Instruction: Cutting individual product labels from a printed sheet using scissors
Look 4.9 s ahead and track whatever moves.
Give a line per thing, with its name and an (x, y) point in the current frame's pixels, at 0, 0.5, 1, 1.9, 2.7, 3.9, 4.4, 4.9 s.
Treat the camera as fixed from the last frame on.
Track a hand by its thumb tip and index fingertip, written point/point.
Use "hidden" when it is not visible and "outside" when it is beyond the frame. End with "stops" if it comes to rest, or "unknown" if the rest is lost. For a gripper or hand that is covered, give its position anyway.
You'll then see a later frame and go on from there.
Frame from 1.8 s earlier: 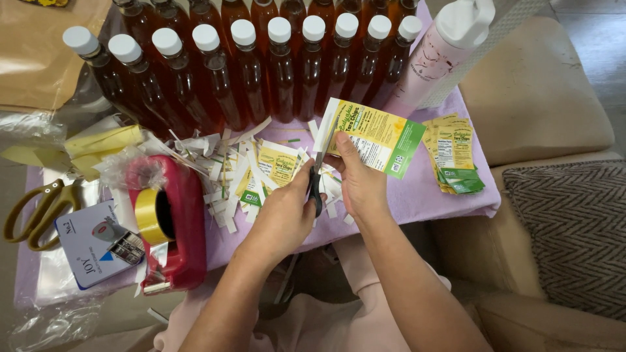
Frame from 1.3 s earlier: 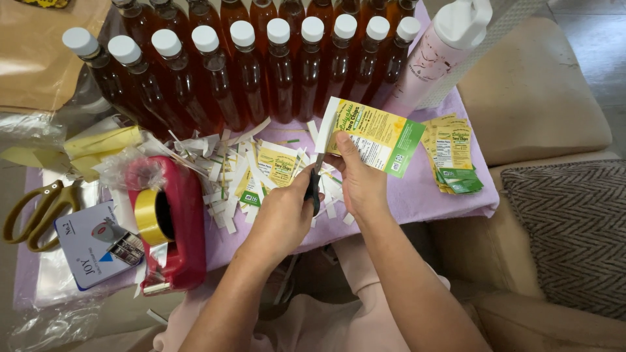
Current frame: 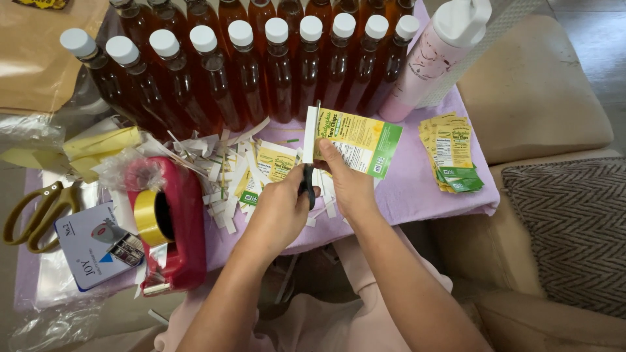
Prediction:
black-handled scissors: (309, 166) (304, 165) (277, 149) (250, 129) (248, 133) (307, 168) stops
yellow and green product label: (356, 143) (360, 141) (453, 154) stops
yellow and green product label: (269, 172) (269, 172) (269, 172) (285, 145) (319, 150) (359, 129) stops
left hand: (308, 199)/(308, 176) (310, 189)/(309, 186) (299, 172)/(282, 154) (261, 157)/(242, 119) (278, 151)/(255, 126) (305, 199)/(299, 162) (310, 194)/(302, 167) (312, 198)/(306, 172)
right hand: (321, 145)/(331, 134) (327, 148)/(325, 161) (440, 133)/(430, 133) (304, 131)/(304, 124) (295, 164)/(289, 174) (322, 125)/(328, 116) stops

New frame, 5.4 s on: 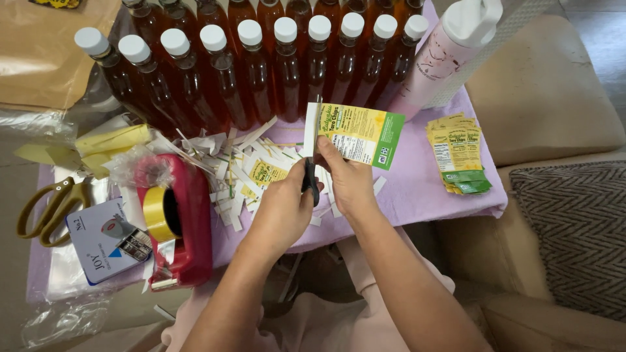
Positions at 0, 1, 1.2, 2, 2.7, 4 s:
black-handled scissors: (311, 162) (288, 151) (295, 153) (234, 130) (246, 129) (312, 166)
yellow and green product label: (358, 135) (402, 126) (465, 139) (460, 157) stops
yellow and green product label: (269, 177) (269, 177) (269, 177) (288, 185) (272, 144) (355, 131)
left hand: (313, 192)/(310, 165) (306, 172)/(291, 155) (314, 180)/(299, 156) (264, 146)/(236, 117) (273, 154)/(253, 128) (305, 199)/(299, 159)
right hand: (319, 136)/(331, 122) (369, 120)/(369, 125) (443, 118)/(430, 119) (290, 200)/(295, 157) (347, 123)/(352, 115) (331, 125)/(336, 113)

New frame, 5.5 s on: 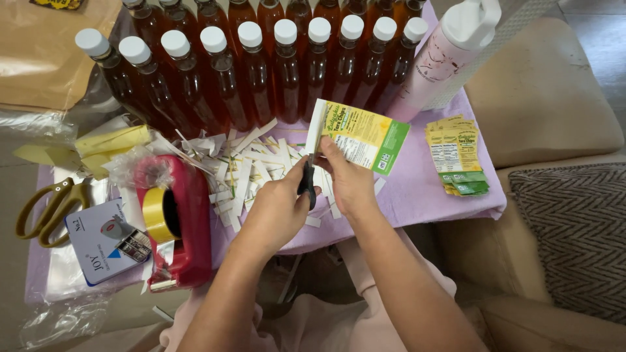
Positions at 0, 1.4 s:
black-handled scissors: (310, 164) (279, 184)
yellow and green product label: (360, 138) (437, 133)
left hand: (310, 195)/(307, 160) (275, 203)/(262, 188)
right hand: (321, 139)/(330, 127) (410, 116)/(404, 119)

